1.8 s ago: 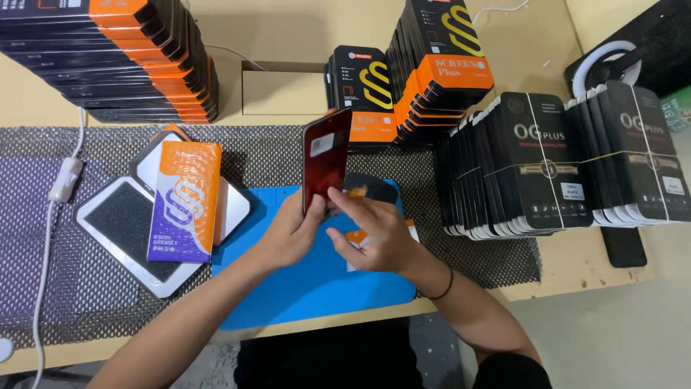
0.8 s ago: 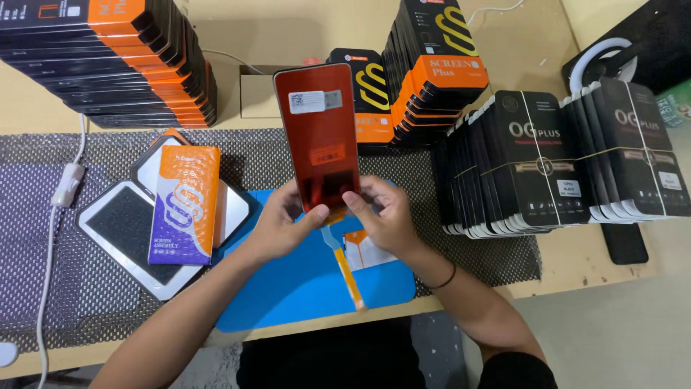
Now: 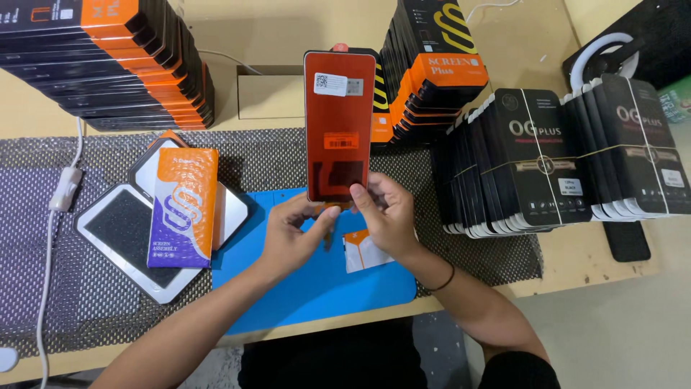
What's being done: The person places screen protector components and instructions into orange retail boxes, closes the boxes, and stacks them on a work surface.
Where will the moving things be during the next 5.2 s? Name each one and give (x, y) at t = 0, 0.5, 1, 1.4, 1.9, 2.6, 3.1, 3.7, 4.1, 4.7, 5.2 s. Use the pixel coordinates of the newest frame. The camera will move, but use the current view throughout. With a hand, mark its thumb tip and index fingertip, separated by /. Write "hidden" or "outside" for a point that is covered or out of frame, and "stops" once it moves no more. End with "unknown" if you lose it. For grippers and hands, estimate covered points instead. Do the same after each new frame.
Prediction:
phone screen with red backing: (339, 126) (340, 128) (325, 139) (384, 91) (373, 98) (339, 117) (328, 144) (332, 174) (356, 154) (361, 160) (385, 143)
orange and purple bubble pouch: (182, 207) (182, 207) (182, 207) (182, 207) (182, 207) (182, 207) (182, 207) (182, 207) (182, 207) (192, 187) (284, 185)
left hand: (336, 211)/(339, 204) (321, 208)/(339, 205) (343, 215)/(339, 201) (355, 232)/(355, 206) (363, 267)/(369, 254) (340, 235)/(343, 216) (319, 200)/(345, 191) (286, 185)/(288, 182) (307, 176)/(292, 160) (236, 176)/(159, 156) (323, 208)/(289, 140)
right hand: (353, 186)/(348, 182) (350, 190)/(346, 184) (340, 195)/(338, 188) (389, 156)/(386, 150) (384, 158)/(376, 150) (364, 178)/(354, 172) (352, 188)/(342, 186) (352, 189)/(346, 166) (397, 163)/(395, 145) (402, 158)/(424, 130) (430, 151)/(456, 126)

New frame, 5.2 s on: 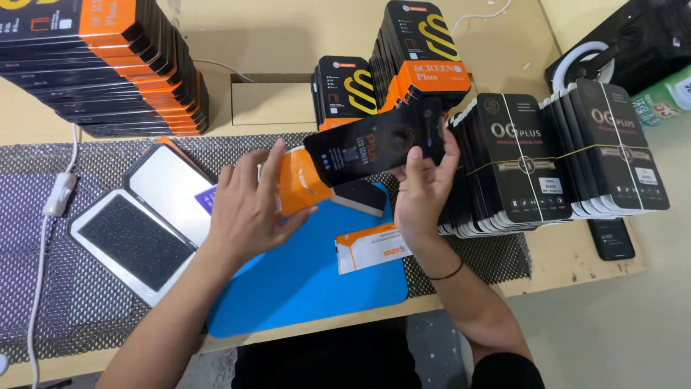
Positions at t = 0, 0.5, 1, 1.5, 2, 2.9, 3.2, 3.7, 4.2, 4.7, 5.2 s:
phone screen with red backing: (374, 146) (366, 149) (369, 152) (342, 181) hidden hidden hidden hidden hidden hidden hidden
orange and purple bubble pouch: (275, 186) (266, 183) (259, 185) (268, 196) (296, 200) (292, 194) (286, 191) (289, 193) (279, 193) (292, 197) (293, 196)
white and orange instruction packet: (373, 247) (373, 247) (373, 247) (373, 247) (373, 247) (360, 258) (392, 151) (360, 161) (357, 178) (345, 176) (340, 180)
left hand: (314, 209)/(280, 143) (301, 196)/(277, 139) (296, 198)/(283, 144) (310, 208)/(300, 167) (325, 218)/(302, 165) (318, 207)/(289, 149) (316, 202)/(277, 153) (318, 203)/(282, 156) (311, 198)/(281, 155) (317, 207)/(302, 167) (316, 204)/(299, 164)
right hand: (417, 152)/(441, 129) (411, 159)/(437, 138) (416, 160)/(440, 139) (379, 196)/(410, 172) (341, 211)/(348, 185) (352, 241)/(356, 234) (428, 156)/(434, 156) (400, 167)/(407, 168) (400, 190)/(413, 197) (353, 195)/(370, 178) (341, 197)/(349, 183)

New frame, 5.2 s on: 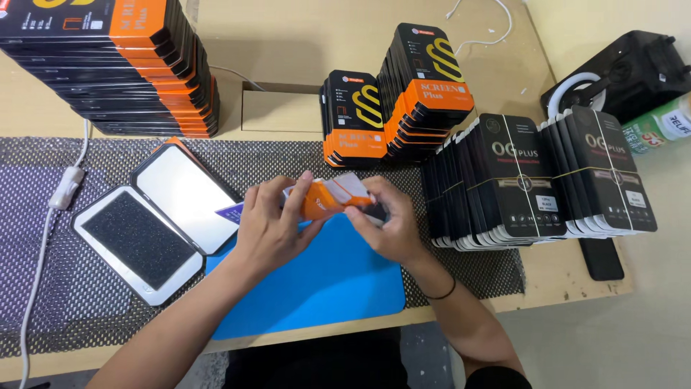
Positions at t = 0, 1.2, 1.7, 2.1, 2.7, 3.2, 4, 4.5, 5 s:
orange and purple bubble pouch: (302, 202) (296, 203) (297, 204) (297, 205) (340, 198) (362, 223) (303, 235) (308, 246) (302, 245)
black hinged tin with yellow logo: (161, 223) (161, 223) (161, 223) (161, 223) (161, 223) (201, 227) (251, 244) (279, 251) (274, 249)
left hand: (321, 212)/(310, 172) (320, 211)/(316, 177) (321, 212)/(321, 181) (322, 212)/(320, 182) (259, 169)/(250, 141) (214, 165)/(199, 161) (244, 188)/(218, 180) (264, 190)/(243, 191) (263, 188)/(241, 188)
right hand: (348, 206)/(356, 192) (364, 193)/(367, 196) (349, 203)/(352, 203) (345, 204)/(346, 205) (373, 183)/(370, 164) (375, 173)/(377, 156) (317, 238)/(323, 189) (312, 258)/(312, 205) (303, 289)/(289, 226)

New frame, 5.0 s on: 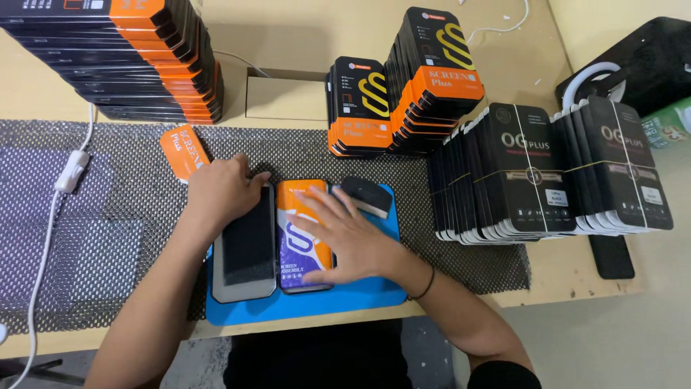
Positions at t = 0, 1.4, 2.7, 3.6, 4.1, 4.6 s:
black hinged tin with yellow logo: (274, 238) (310, 238) (318, 233) (351, 144) (331, 154) (330, 180)
orange Screen Plus sleeve: (185, 152) (185, 152) (185, 152) (256, 166) (274, 170) (298, 209)
left hand: (266, 177)/(244, 176) (324, 215)/(308, 176) (324, 183)/(318, 195) (284, 197)/(254, 127) (302, 199)/(280, 122) (296, 173)/(299, 151)
right hand: (303, 279)/(290, 215) (330, 195)/(337, 203) (341, 173)/(337, 210) (407, 151)/(422, 125) (390, 160)/(405, 126) (389, 159)/(378, 138)

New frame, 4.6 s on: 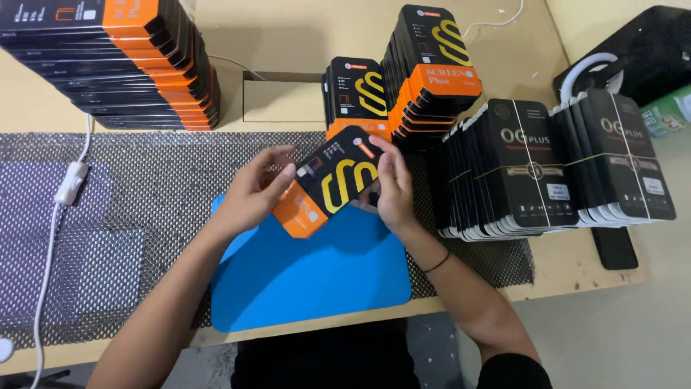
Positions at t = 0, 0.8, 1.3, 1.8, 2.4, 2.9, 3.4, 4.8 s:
black hinged tin with yellow logo: (329, 180) (360, 96) (364, 83) (367, 86) (370, 101) (369, 96) (365, 86) (362, 93)
orange Screen Plus sleeve: (299, 211) (356, 132) (365, 111) (368, 113) (367, 132) (368, 126) (364, 115) (362, 122)
short stack of black and orange tins: (356, 99) (356, 99) (365, 105) (366, 108) (371, 113) (368, 110) (363, 104) (359, 108)
left hand: (295, 175)/(297, 152) (331, 88)/(331, 84) (342, 79)/(332, 76) (360, 92)/(338, 82) (359, 123)/(336, 99) (378, 154)/(332, 104) (377, 148)/(335, 101) (361, 158)/(340, 115)
right hand: (388, 157)/(376, 136) (382, 194)/(374, 173) (374, 196)/(354, 194) (372, 196)/(352, 196) (368, 193)/(349, 199) (362, 193)/(343, 201) (357, 197)/(339, 206) (374, 156)/(390, 135)

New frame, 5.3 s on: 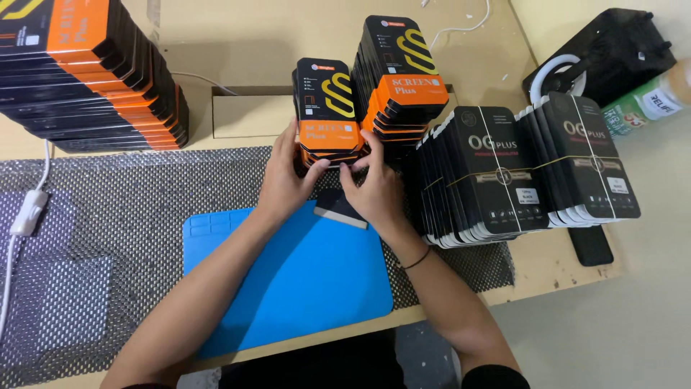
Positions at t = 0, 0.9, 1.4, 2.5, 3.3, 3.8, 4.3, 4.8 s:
black hinged tin with yellow logo: (327, 105) (308, 93) stops
black hinged tin with yellow logo: (30, 25) (30, 25) (30, 25) (44, 30) (315, 183) (316, 157) (334, 166) (287, 226)
orange Screen Plus sleeve: (78, 24) (78, 24) (78, 24) (85, 13) (319, 230) (280, 203) (219, 182) (181, 174)
short stack of black and orange tins: (327, 118) (302, 106) stops
left hand: (327, 160)/(294, 116) (302, 148)/(293, 121) (295, 147)/(283, 114) (111, 48)/(41, 7) (283, 220)/(303, 226) (309, 215)/(249, 154) (245, 198)/(202, 140) (252, 207)/(260, 165)
right hand: (342, 168)/(360, 136) outside unknown

